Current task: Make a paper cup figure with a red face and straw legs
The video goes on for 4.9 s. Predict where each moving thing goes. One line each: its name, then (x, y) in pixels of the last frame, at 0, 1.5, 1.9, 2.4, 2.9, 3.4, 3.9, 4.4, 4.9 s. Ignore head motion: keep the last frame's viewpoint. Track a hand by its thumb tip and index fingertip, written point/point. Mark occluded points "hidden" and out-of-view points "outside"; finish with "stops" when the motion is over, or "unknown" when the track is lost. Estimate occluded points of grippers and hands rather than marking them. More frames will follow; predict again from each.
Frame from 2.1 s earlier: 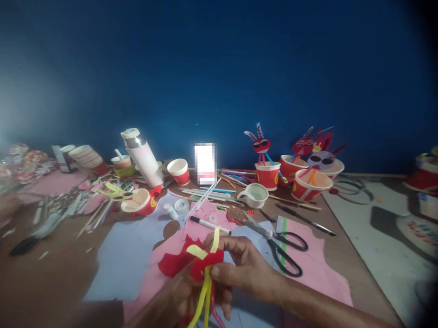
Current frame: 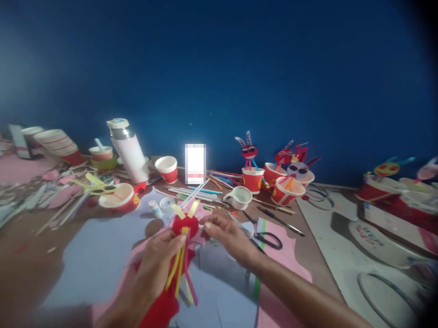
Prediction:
red paper face with yellow ears and straw legs: (185, 231) (124, 239) (175, 223) (176, 226) (182, 234) (181, 232) (183, 232) (185, 233) (183, 230)
white marker with black cap: hidden (176, 276) (192, 279) stops
left hand: (186, 234)/(187, 234) (125, 239)/(120, 256) (177, 229)/(176, 232) (179, 234)/(177, 233) (183, 239)/(190, 234) (180, 237)/(186, 238) (184, 236)/(190, 233) (184, 236)/(189, 233) (183, 234)/(184, 244)
right hand: (204, 223)/(203, 226) (199, 277)/(204, 277) (259, 217)/(254, 220) (256, 230)/(253, 230) (205, 245)/(204, 246) (202, 237)/(198, 245) (201, 232)/(203, 244) (200, 236)/(194, 224) (202, 237)/(201, 242)

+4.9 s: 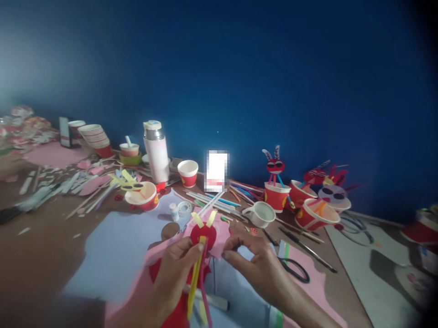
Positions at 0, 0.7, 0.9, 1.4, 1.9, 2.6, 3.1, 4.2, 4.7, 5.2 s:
red paper face with yellow ears and straw legs: (203, 240) (211, 243) (211, 242) (211, 240) (209, 239) (209, 240) (204, 230) stops
left hand: (204, 245)/(203, 256) (212, 250)/(209, 266) (211, 249)/(209, 264) (209, 247)/(208, 260) (208, 247)/(207, 260) (211, 249)/(211, 258) (206, 240)/(203, 252) (208, 239)/(204, 252) (207, 241)/(204, 251) (204, 242)/(201, 253)
right hand: (225, 252)/(224, 258) (218, 246)/(216, 254) (217, 245)/(217, 252) (214, 243)/(213, 251) (212, 240)/(213, 248) (214, 241)/(216, 241) (219, 236)/(219, 241) (219, 236)/(217, 245) (220, 239)/(219, 245) (215, 241)/(218, 252)

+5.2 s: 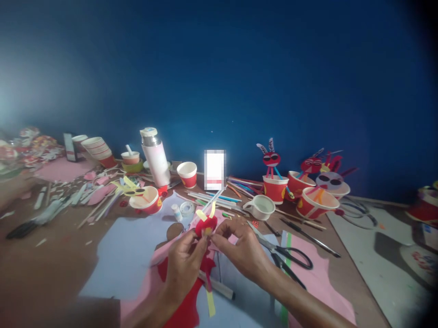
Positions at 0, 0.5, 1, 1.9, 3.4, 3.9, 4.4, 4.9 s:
red paper face with yellow ears and straw legs: (206, 229) (207, 231) (207, 231) (213, 235) (214, 234) (203, 230) (205, 231) (210, 232)
left hand: (206, 237)/(204, 248) (208, 239)/(210, 246) (208, 240)/(207, 250) (212, 242)/(211, 253) (215, 243)/(215, 249) (208, 235)/(207, 241) (208, 238)/(210, 237) (211, 238)/(212, 248)
right hand: (215, 235)/(219, 246) (212, 236)/(216, 245) (210, 234)/(218, 245) (216, 238)/(213, 219) (212, 240)/(216, 229) (215, 233)/(218, 238) (218, 233)/(220, 236) (220, 232)/(224, 245)

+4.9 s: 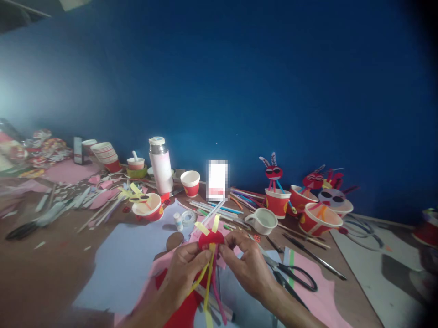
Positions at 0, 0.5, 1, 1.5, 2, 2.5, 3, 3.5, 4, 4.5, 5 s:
left hand: (213, 251)/(213, 261) (211, 249)/(212, 260) (215, 250)/(212, 261) (213, 247)/(215, 252) (211, 245)/(213, 253) (209, 249)/(212, 255) (212, 247)/(213, 257) (209, 247)/(213, 257) (208, 249)/(214, 254) (213, 251)/(216, 254) (211, 248)/(216, 243)
right hand: (223, 245)/(226, 258) (224, 244)/(229, 254) (222, 245)/(229, 255) (213, 246)/(213, 250) (216, 245)/(220, 253) (215, 248)/(219, 256) (216, 249)/(220, 256) (216, 248)/(218, 253) (219, 248)/(219, 253) (215, 249)/(217, 253) (217, 243)/(214, 252)

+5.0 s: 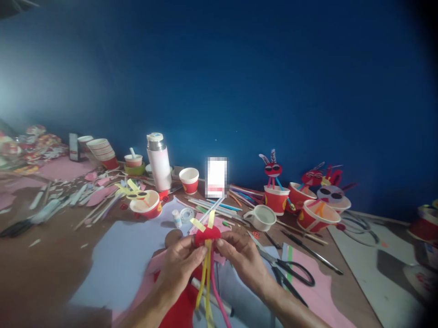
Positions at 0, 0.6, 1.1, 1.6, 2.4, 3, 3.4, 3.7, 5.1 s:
red paper face with yellow ears and straw legs: (208, 240) (207, 239) (206, 238) (205, 237) (206, 252) (194, 240) (148, 274) (112, 321) hidden
left hand: (210, 245)/(215, 239) (209, 245)/(212, 241) (207, 243)/(213, 238) (205, 243)/(210, 242) (215, 253)/(215, 252) (199, 237)/(196, 248) (151, 265)/(147, 274) (133, 294)/(117, 321) unknown
right hand: (217, 239)/(213, 249) (223, 235)/(220, 254) (223, 234)/(222, 255) (221, 234)/(216, 250) (220, 248)/(224, 261) (222, 228)/(219, 243) (229, 235)/(228, 247) (225, 266)/(226, 279) (293, 265)/(291, 274)

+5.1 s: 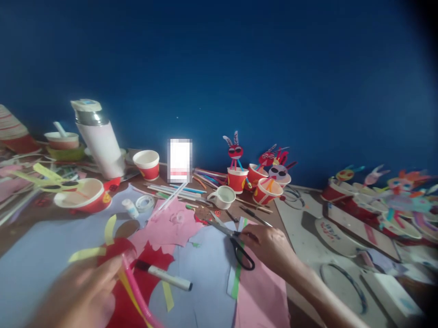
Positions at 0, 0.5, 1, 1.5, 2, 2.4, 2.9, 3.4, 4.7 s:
red paper face with yellow ears and straw legs: hidden (127, 252) (128, 240) (129, 236) (134, 235) (139, 235) (139, 237) (143, 235) (145, 236)
black-handled scissors: (234, 237) (229, 240) (157, 274) (110, 286) (140, 278) (146, 278) (117, 280) (123, 278) (135, 274)
right hand: (244, 235)/(243, 242) (245, 248)/(237, 237) (216, 280)/(199, 239) (181, 291)/(178, 248) (185, 297)/(185, 248) (187, 290)/(186, 248) (177, 298)/(178, 250) (182, 293)/(181, 249) (180, 295)/(181, 250)

